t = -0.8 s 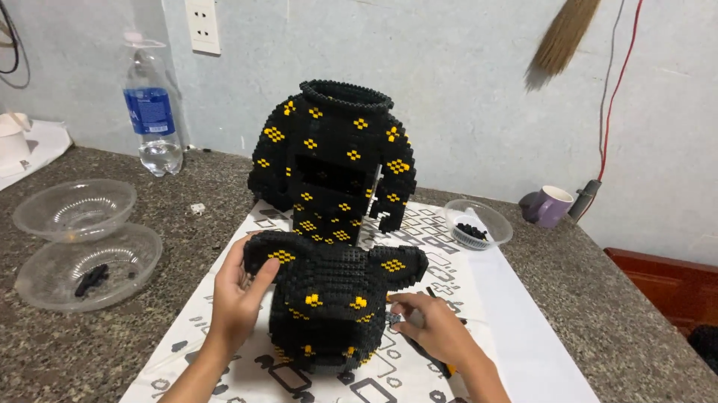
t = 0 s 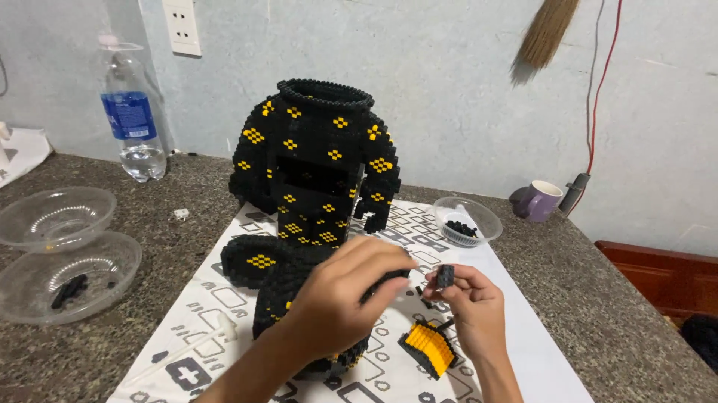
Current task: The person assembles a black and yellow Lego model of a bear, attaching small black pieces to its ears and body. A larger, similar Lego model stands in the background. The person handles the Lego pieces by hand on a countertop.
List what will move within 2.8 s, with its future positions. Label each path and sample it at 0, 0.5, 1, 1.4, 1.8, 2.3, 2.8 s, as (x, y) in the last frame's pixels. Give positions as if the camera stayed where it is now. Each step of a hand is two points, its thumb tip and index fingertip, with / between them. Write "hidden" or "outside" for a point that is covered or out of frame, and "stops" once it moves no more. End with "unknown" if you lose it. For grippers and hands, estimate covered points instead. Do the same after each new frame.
small black Lego piece: (444, 276) (444, 297) (428, 282) (457, 277) (426, 289) (408, 299) (407, 299)
left hand: (405, 277)/(411, 268) (434, 291)/(449, 287) (421, 281)/(437, 276) (385, 305)/(408, 310) (422, 297)/(427, 279) (401, 293)/(411, 291) (402, 288)/(409, 298)
right hand: (440, 286)/(440, 272) (462, 290)/(444, 296) (450, 280)/(430, 285) (453, 282)/(455, 266) (423, 296)/(441, 268) (400, 311)/(422, 267) (404, 311)/(421, 266)

